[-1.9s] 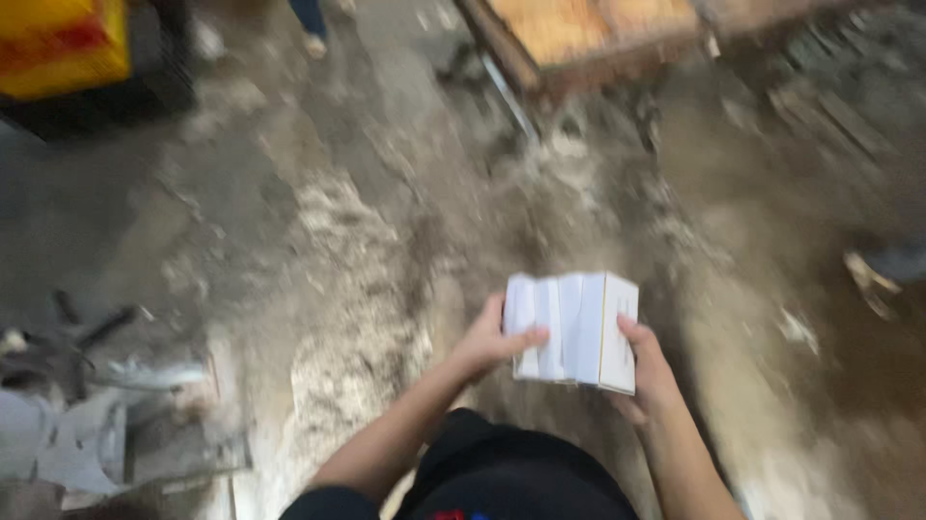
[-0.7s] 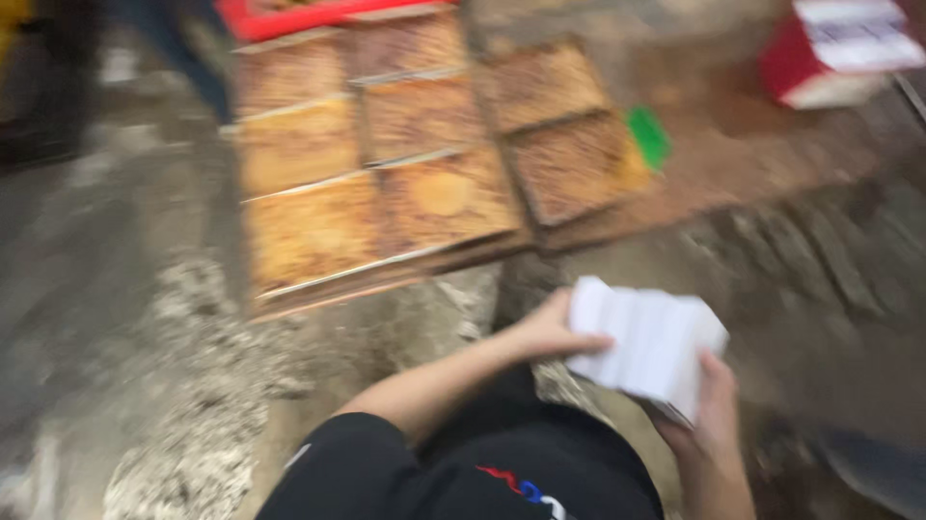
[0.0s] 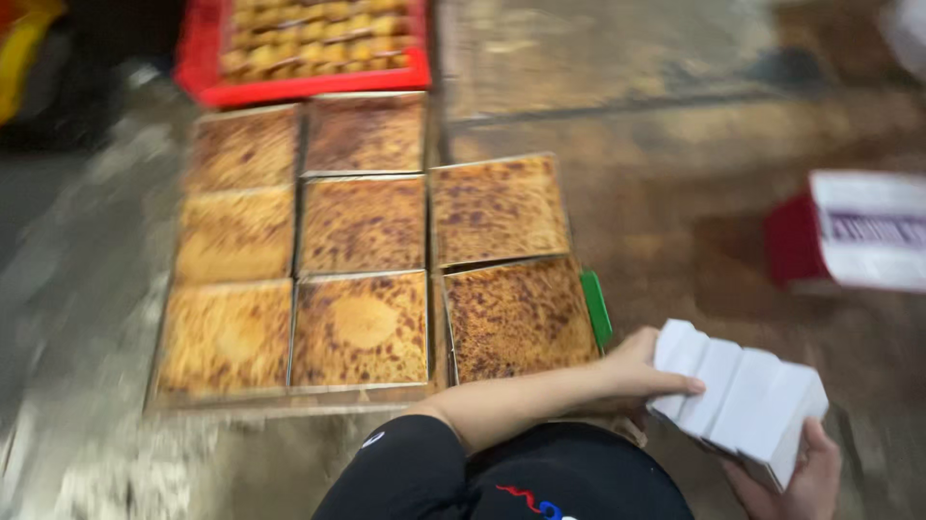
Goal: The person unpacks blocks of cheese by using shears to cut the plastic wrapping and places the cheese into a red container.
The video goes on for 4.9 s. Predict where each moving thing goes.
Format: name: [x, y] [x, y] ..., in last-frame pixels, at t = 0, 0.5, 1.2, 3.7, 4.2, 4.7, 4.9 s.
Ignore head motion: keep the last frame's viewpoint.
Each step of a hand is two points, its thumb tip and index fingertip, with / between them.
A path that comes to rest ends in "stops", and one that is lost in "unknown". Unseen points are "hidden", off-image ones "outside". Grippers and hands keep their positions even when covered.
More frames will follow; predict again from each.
stack of white cheese boxes: [738, 399] [681, 250] [673, 242] [726, 225] stops
white cheese box: [676, 365] [639, 252] [644, 247] [657, 234] [675, 243] stops
left hand: [695, 385]/[672, 346] [666, 257]/[631, 252] [675, 263]/[630, 240] [693, 249]/[650, 219] [706, 202]/[667, 172] [648, 178]/[619, 137] [705, 184]/[689, 133]
right hand: [802, 417]/[761, 375] [728, 233]/[693, 235] [684, 256]/[692, 214] unknown

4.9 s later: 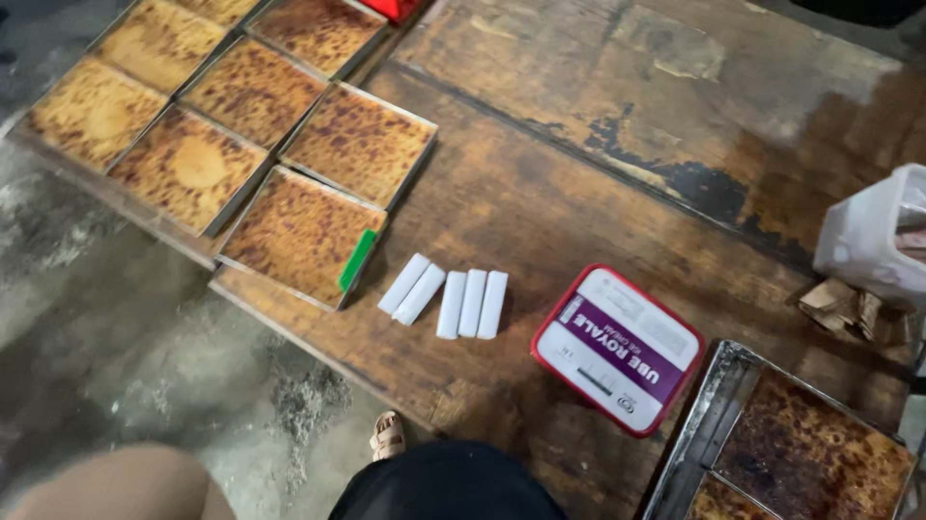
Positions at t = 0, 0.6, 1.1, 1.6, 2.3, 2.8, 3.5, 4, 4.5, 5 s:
white cheese box: [404, 283] [404, 283] [404, 283] [404, 283] [428, 289] [405, 317] [483, 407] [521, 418] hidden hidden
red and black shears: hidden [661, 326] [402, 313] [397, 359] [544, 327] [528, 327] [501, 330] [504, 332] [502, 338] [496, 338]
red ice cream tub lid with purple and white label: [619, 348] [619, 348] [619, 348] [619, 348] [639, 345] [663, 363] [621, 348] [601, 353] [609, 354] [609, 352]
red plastic tub: [615, 352] [615, 352] [615, 352] [615, 352] [629, 353] [661, 369] [622, 355] [606, 361] [613, 362] [614, 360]
left hand: [183, 164]/[68, 72] [97, 435]/outside [398, 301]/[392, 259] [431, 353]/[419, 322] [430, 303]/[420, 296] [396, 309]/[405, 322] [486, 434]/[494, 398] [529, 439]/[551, 390] [545, 422]/[552, 377] [553, 432]/[563, 406]
right hand: [902, 304]/[897, 287] [795, 230]/[781, 203] [580, 305]/[567, 276] [599, 343]/[563, 368] [567, 388]/[601, 331] [556, 358]/[599, 328] [541, 369]/[551, 337] [522, 383]/[553, 345] [534, 375]/[555, 350] [533, 372]/[546, 350]

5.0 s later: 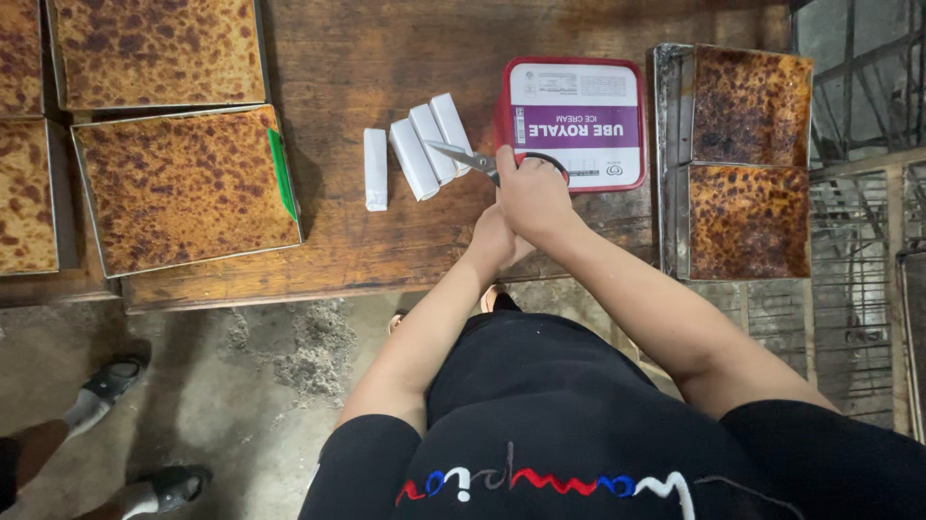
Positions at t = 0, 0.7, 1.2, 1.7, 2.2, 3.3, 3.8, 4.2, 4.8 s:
white cheese box: hidden [575, 244] [595, 199] [663, 177] [572, 154] [369, 486] [419, 448] [420, 414] [421, 475]
red and black shears: [485, 163] [572, 154] outside [769, 11] [660, 19] [365, 339] stops
red ice cream tub lid with purple and white label: [574, 124] [633, 130] [688, 12] [659, 21] [642, 4] stops
red plastic tub: [570, 133] [600, 148] [591, 128] [588, 118] [563, 150] stops
small metal grater: hidden hidden [539, 165] [539, 165] [539, 165] [539, 165] [523, 192] [526, 190] [577, 150]
left hand: [543, 233]/[541, 203] [550, 261]/[547, 225] [538, 250]/[543, 220] [556, 252]/[558, 219] [482, 214]/[453, 195] [472, 274]/[433, 219] [493, 298]/[443, 234] [477, 291]/[430, 227] [464, 302]/[415, 241]
right hand: [505, 185]/[510, 155] [580, 188]/[569, 138] [709, 89]/[715, 31] [743, 8]/outside [617, 55]/[582, 43] [540, 119]/[530, 109] [545, 182]/[515, 154] [551, 169]/[548, 163] [584, 108]/[589, 104]

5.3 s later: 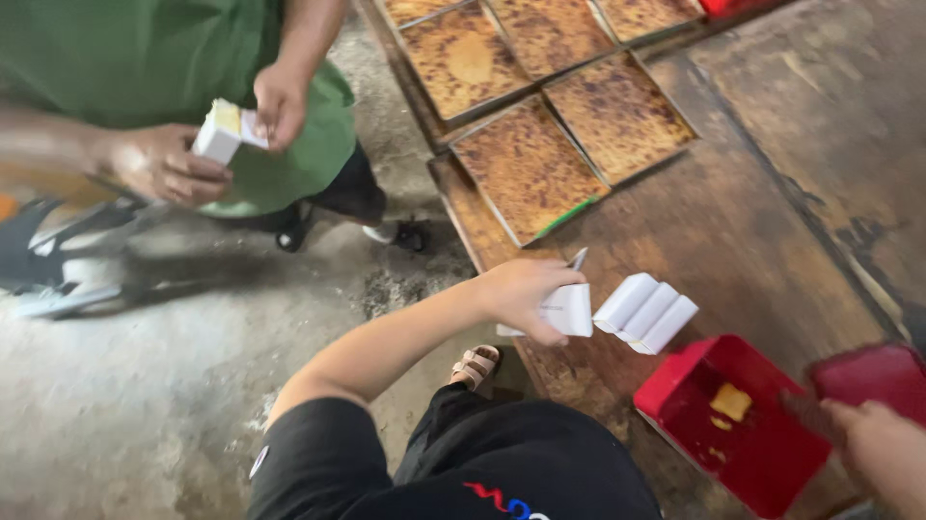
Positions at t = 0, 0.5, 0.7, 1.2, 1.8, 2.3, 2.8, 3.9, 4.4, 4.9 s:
white cheese box: [564, 311] [625, 302] [629, 319] [650, 333] [630, 314] [633, 291] [623, 261] [549, 223] [596, 259] [598, 279]
red and black shears: [577, 261] [577, 261] [577, 261] [577, 261] [577, 261] [709, 296] [715, 356] [657, 340] [654, 283] [671, 278]
small metal grater: [810, 415] [869, 391] [833, 387] [859, 394] stops
left hand: [556, 347]/[582, 290] [611, 335]/[618, 291] [613, 352]/[628, 299] [633, 370]/[644, 305] [635, 353]/[630, 280] [630, 323]/[627, 242] [624, 293]/[614, 222] [553, 215]/[515, 184] [594, 270]/[561, 210] [594, 294]/[567, 212]
right hand: [841, 436]/[832, 402] [862, 412]/[880, 410] [814, 399]/[827, 392] [740, 372]/[736, 369] [610, 338]/[637, 315] [649, 330]/[656, 304] [676, 398]/[701, 357] [638, 373]/[667, 336] [594, 315]/[618, 287] [597, 319]/[621, 288]

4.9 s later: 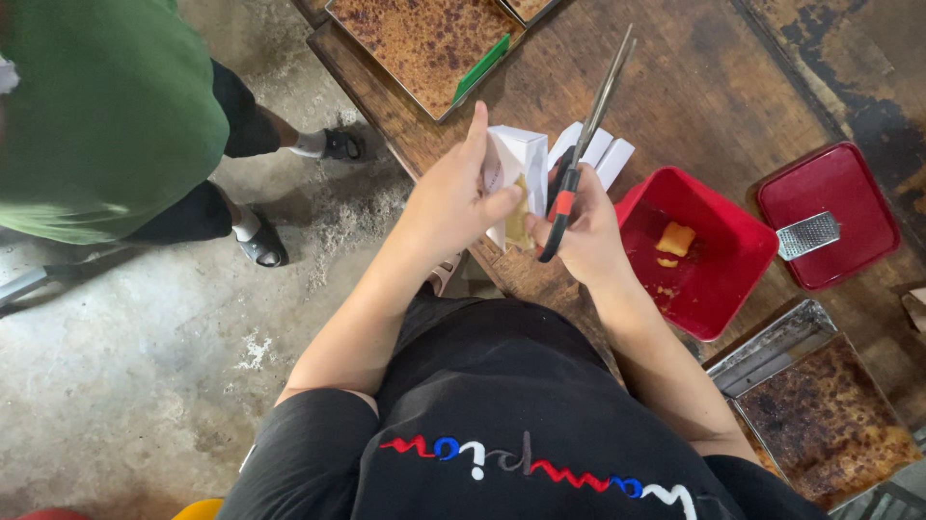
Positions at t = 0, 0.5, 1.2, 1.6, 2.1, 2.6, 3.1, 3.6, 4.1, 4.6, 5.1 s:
white cheese box: [515, 176] [493, 181] [488, 205] [478, 200] [511, 196] [492, 160] stops
wrapped yellow cheese block: [517, 209] [529, 184] [503, 198] [486, 186] [551, 212] [568, 196] [524, 235] [526, 240] [529, 234] [478, 195] [471, 194]
red and black shears: [576, 159] [612, 148] [547, 193] [503, 181] [587, 194] [616, 170] [596, 197] [610, 205] [626, 178] [604, 189] [572, 204]
left hand: [517, 194]/[471, 99] [472, 161]/[480, 119] [473, 195]/[467, 158] [470, 217]/[450, 163] [484, 203]/[482, 159] [538, 191]/[510, 148] [544, 216]/[530, 197] [551, 225]/[550, 210] [557, 228]/[550, 208] [496, 157]/[494, 153] [487, 158]/[484, 157]
right hand: [530, 222]/[551, 182] [559, 211]/[571, 163] [541, 204]/[551, 179] [497, 217]/[519, 172] [561, 218]/[562, 194] [576, 208]/[588, 192] [562, 227]/[580, 199] [568, 227]/[584, 215] [575, 212]/[592, 192] [598, 218]/[619, 199] [576, 251]/[602, 211]

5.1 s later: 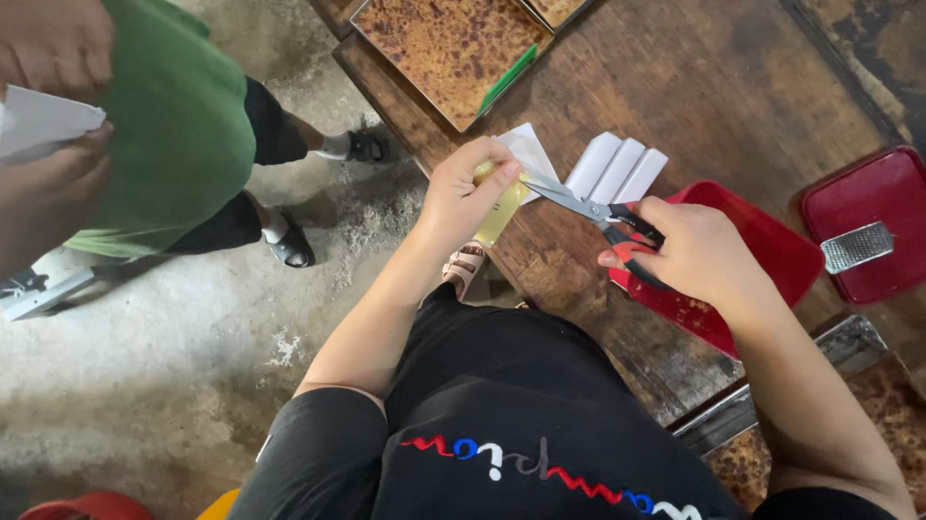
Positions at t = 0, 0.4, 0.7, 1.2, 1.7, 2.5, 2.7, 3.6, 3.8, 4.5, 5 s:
wrapped yellow cheese block: [498, 204] [491, 202] [484, 206] [477, 233] [481, 247] [484, 250] [478, 245] [521, 212] [524, 218] [628, 151] [654, 194]
red and black shears: [602, 215] [594, 216] [576, 216] [576, 226] [575, 239] [581, 246] [574, 240] [571, 195] [578, 200] [695, 161] [740, 176]
left hand: [515, 168]/[511, 167] [509, 167]/[505, 165] [504, 178]/[500, 175] [505, 201]/[508, 198] [502, 221]/[507, 218] [509, 218]/[523, 207] [498, 202]/[511, 194] [466, 150]/[500, 138] [464, 153]/[495, 143] [499, 205]/[520, 209] [538, 216]/[553, 184]
right hand: [607, 263]/[636, 222] [616, 248]/[642, 231] [606, 248]/[625, 226] [593, 258]/[609, 222] [600, 267]/[609, 235] [609, 278]/[623, 252] [593, 269]/[617, 252] [528, 224]/[542, 199] [532, 223]/[545, 199] [638, 172]/[647, 145] [693, 201]/[680, 160]

